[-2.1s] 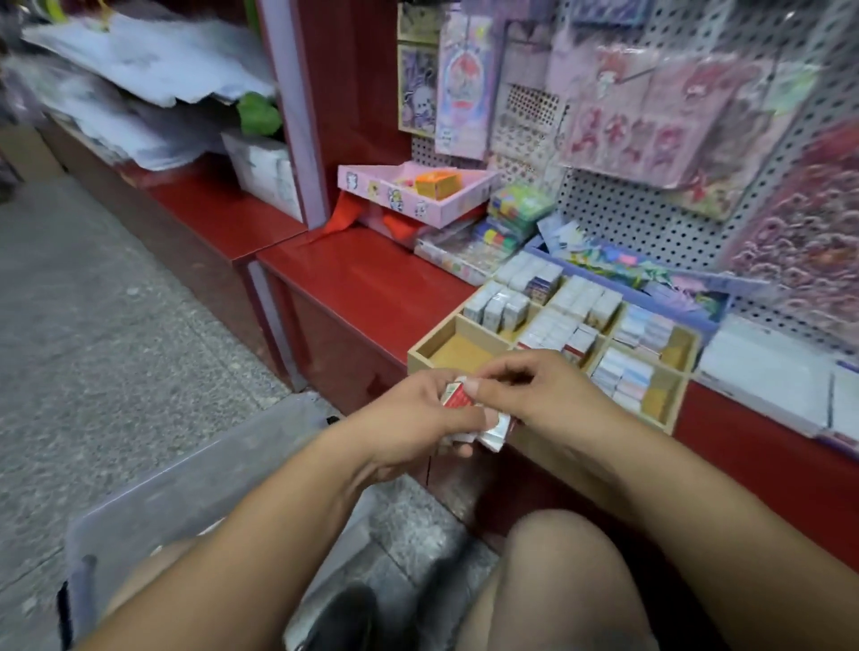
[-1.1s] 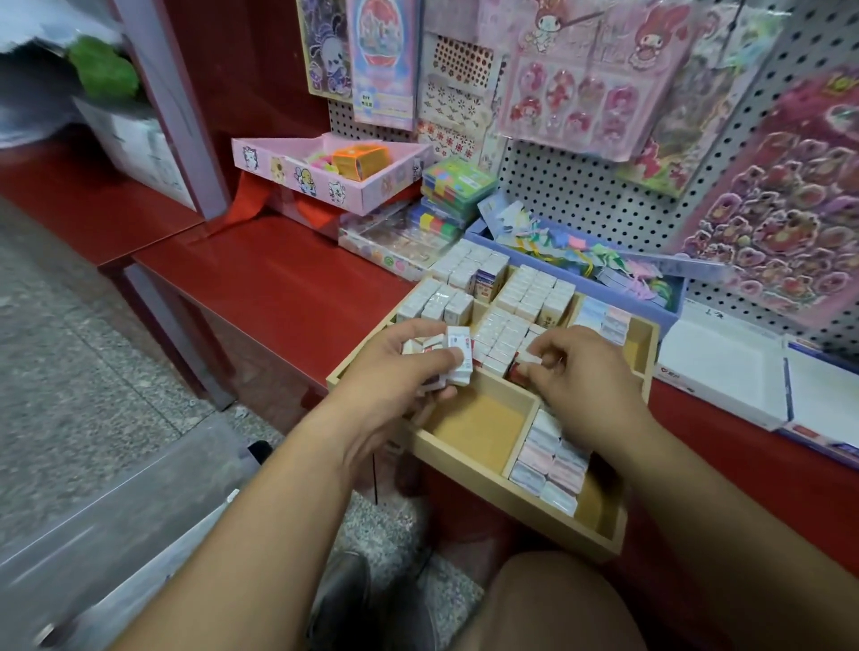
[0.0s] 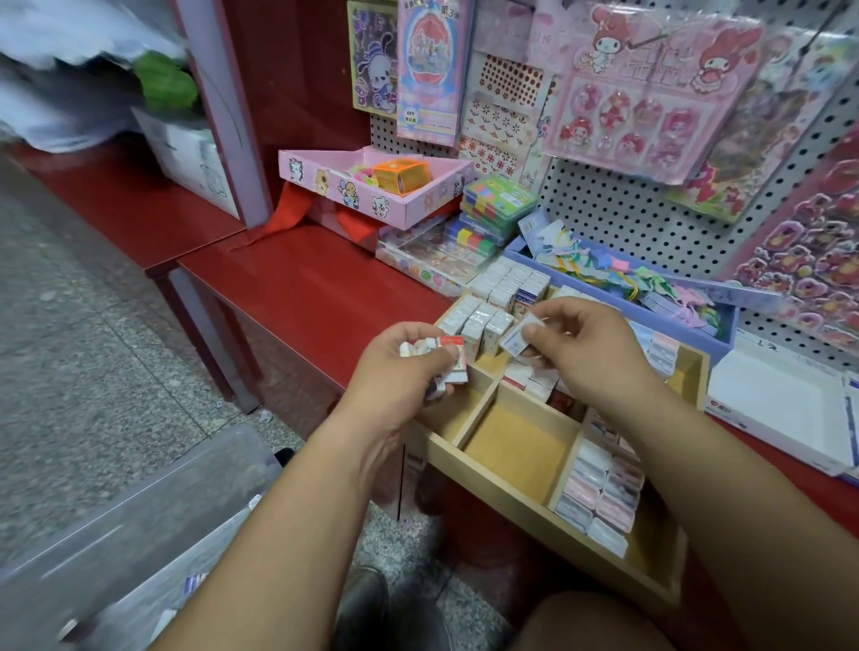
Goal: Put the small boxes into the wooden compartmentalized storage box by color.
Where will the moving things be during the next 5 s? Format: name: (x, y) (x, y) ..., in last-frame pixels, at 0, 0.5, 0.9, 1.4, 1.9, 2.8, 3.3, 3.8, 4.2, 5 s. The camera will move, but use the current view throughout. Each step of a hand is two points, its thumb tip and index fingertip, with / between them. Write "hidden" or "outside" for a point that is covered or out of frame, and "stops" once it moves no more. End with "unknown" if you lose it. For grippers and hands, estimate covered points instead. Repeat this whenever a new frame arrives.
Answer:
small white box with pale blue print: (521, 336) (469, 341) (465, 348) (466, 347) hidden hidden hidden hidden hidden hidden
small white box with red end: (452, 357) (440, 352) (440, 350) (422, 338) (414, 332) (423, 334) (425, 334) (556, 340) (576, 379) (570, 385)
small white and blue box: hidden hidden hidden hidden hidden hidden hidden hidden (467, 361) (504, 374)
left hand: (458, 353)/(447, 340) (442, 347)/(431, 335) (440, 356)/(433, 334) (420, 345)/(415, 323) (409, 342)/(402, 319) (420, 340)/(415, 320) (419, 341)/(414, 318) (500, 354)/(482, 336) (466, 363)/(478, 339) (509, 375)/(503, 356)
right hand: (526, 324)/(525, 317) (465, 349)/(476, 340) (466, 348)/(467, 354) (472, 345)/(471, 344) (448, 338)/(456, 343) (472, 345)/(469, 344) (460, 333)/(472, 323) (553, 331)/(560, 330) (568, 392)/(575, 379) (532, 358)/(534, 352)

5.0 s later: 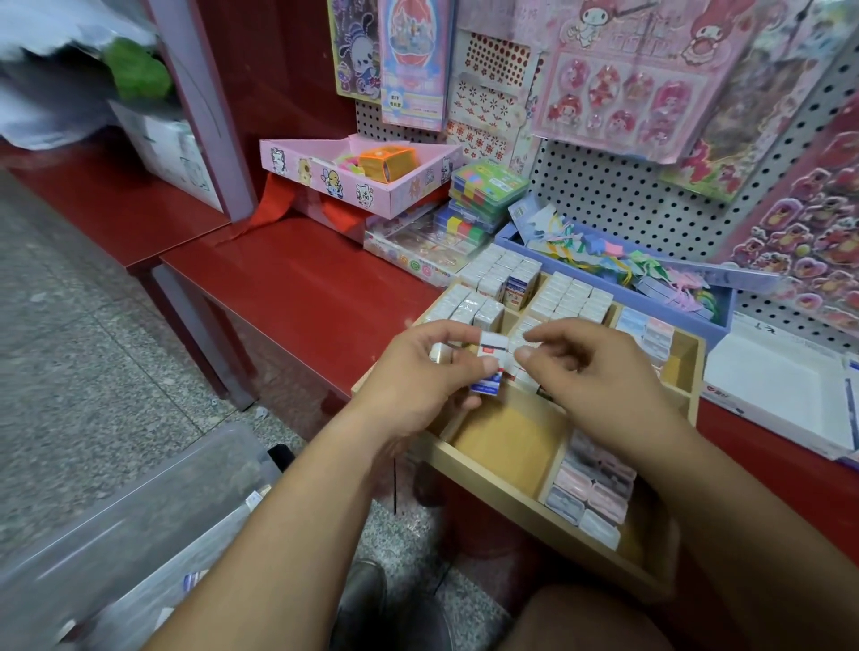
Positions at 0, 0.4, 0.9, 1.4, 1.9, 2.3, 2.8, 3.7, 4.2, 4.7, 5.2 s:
small white and blue box: (491, 364) (529, 277) (513, 289) (522, 285) (522, 285) (522, 285) (522, 285) hidden hidden hidden hidden
small beige box: hidden (443, 357) (446, 346) (486, 340) (620, 332) (595, 319) hidden hidden hidden hidden hidden
small red box with white tip: hidden hidden hidden hidden hidden hidden hidden (67, 615) (130, 592) (186, 571) (240, 528)
small white box with blue and red label: (195, 580) (195, 580) (195, 580) (195, 580) (195, 580) (195, 580) (195, 580) (195, 580) (195, 580) (195, 580) (231, 517)
small white box: (162, 622) (162, 622) (162, 622) (162, 622) (162, 622) (162, 622) (162, 622) (162, 622) (162, 622) (200, 576) (221, 548)
left hand: (497, 365)/(490, 346) (443, 357)/(459, 331) (449, 349)/(449, 322) (449, 341)/(448, 315) (427, 351)/(404, 325) (430, 347)/(398, 318) (389, 347)/(384, 339) (133, 611)/(68, 617) (182, 624)/(107, 603) (208, 582)/(183, 562) (246, 522)/(226, 524)
right hand: (519, 347)/(522, 340) (533, 270)/(542, 269) (519, 284)/(520, 281) (492, 328)/(493, 320) (628, 320)/(633, 314) (586, 316)/(596, 308) (535, 317)/(535, 327) (241, 490)/(259, 465) stops

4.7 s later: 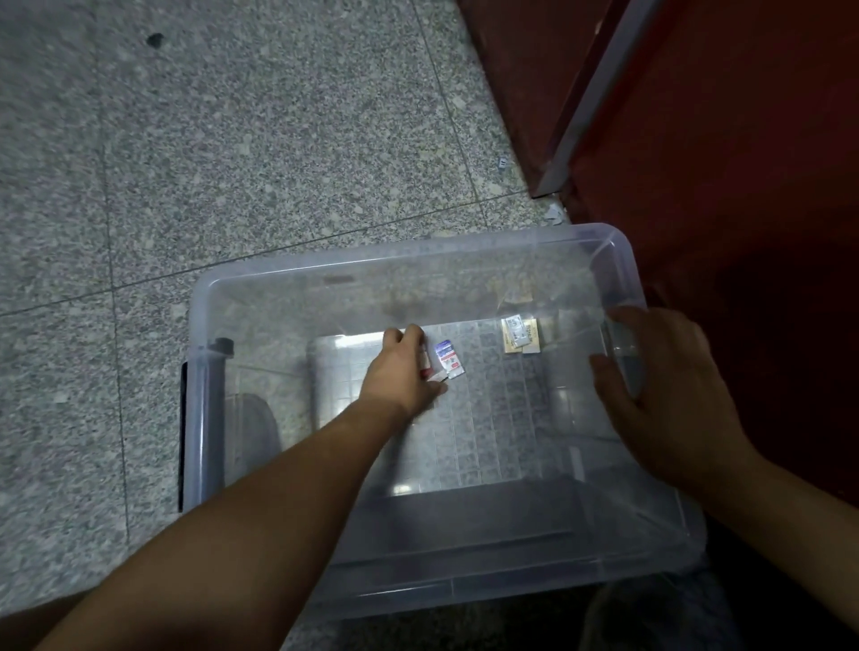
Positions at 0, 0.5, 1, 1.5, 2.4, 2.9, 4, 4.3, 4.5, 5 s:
small red box with white tip: (425, 360) (491, 350) hidden hidden (535, 388) (522, 391) hidden hidden hidden hidden
small white box with blue and red label: (448, 358) (485, 330) (492, 328) (504, 323) (526, 315) (519, 316) hidden hidden hidden hidden
small white wrapped box: (517, 330) (517, 330) (517, 330) (521, 321) (547, 315) (544, 316) hidden hidden hidden hidden
small white box: (438, 376) (466, 360) (494, 345) hidden hidden hidden hidden hidden hidden hidden
left hand: (444, 388)/(425, 347) (503, 350)/(475, 333) (505, 342)/(487, 342) (521, 322)/(505, 333) (552, 322)/(547, 330) (555, 324)/(549, 335) unknown

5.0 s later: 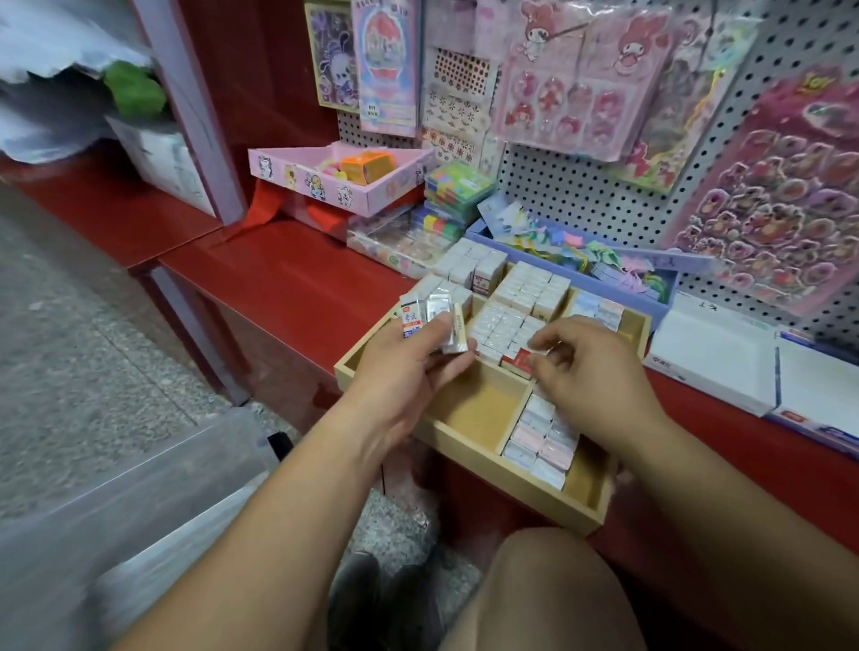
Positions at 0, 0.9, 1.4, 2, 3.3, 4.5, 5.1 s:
small white box with blue and red label: (411, 315) (429, 305) (412, 305) (352, 293) (354, 299) (441, 319) (448, 312)
small white wrapped box: (442, 322) (462, 311) (459, 318) (443, 309) hidden hidden hidden
small white box: hidden hidden (439, 333) (383, 298) (424, 311) hidden hidden
small beige box with black print: (459, 329) hidden hidden hidden (387, 304) (557, 300) (547, 307)
left hand: (450, 316)/(458, 309) (468, 312)/(471, 307) (445, 316)/(458, 308) (379, 310)/(385, 301) (388, 317)/(385, 306) (438, 326)/(448, 321) (439, 313)/(450, 314)
right hand: (533, 355)/(529, 347) (492, 293)/(488, 298) (459, 301)/(463, 304) (444, 306)/(444, 295) (424, 305)/(432, 298) (560, 290)/(564, 283) (547, 305)/(540, 313)

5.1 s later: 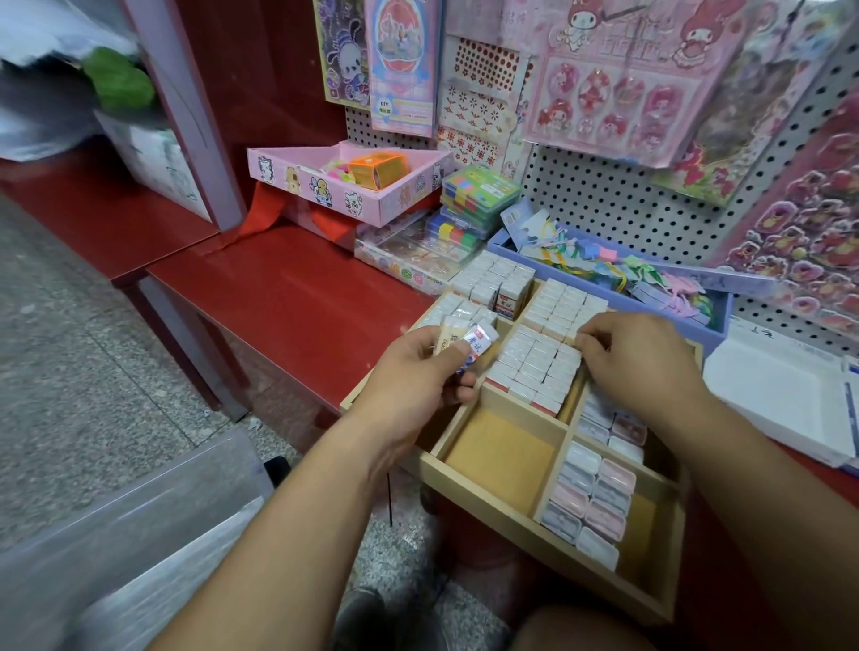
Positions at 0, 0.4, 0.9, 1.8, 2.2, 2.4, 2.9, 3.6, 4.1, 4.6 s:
small white box with blue and red label: (474, 344) (485, 350) (525, 288) (515, 293) stops
small beige box with black print: (451, 337) (463, 334) (429, 330) (450, 337) (540, 327) (607, 325) (609, 332) (604, 336) (595, 339) hidden
left hand: (463, 345)/(475, 345) (479, 348)/(484, 349) (432, 338)/(451, 339) (448, 343)/(446, 332) (421, 338)/(428, 327) (414, 347)/(407, 323) (421, 348)/(410, 327) (420, 348)/(409, 324) (423, 350)/(406, 324) (432, 372)/(407, 353)
right hand: (586, 333)/(576, 341) (493, 322)/(496, 324) (522, 282)/(529, 275) (484, 286)/(489, 296) (549, 311)/(555, 307) (618, 308)/(625, 304) (623, 320)/(623, 314) (595, 333)/(600, 318) (586, 341)/(592, 346) (634, 467)/(667, 421)

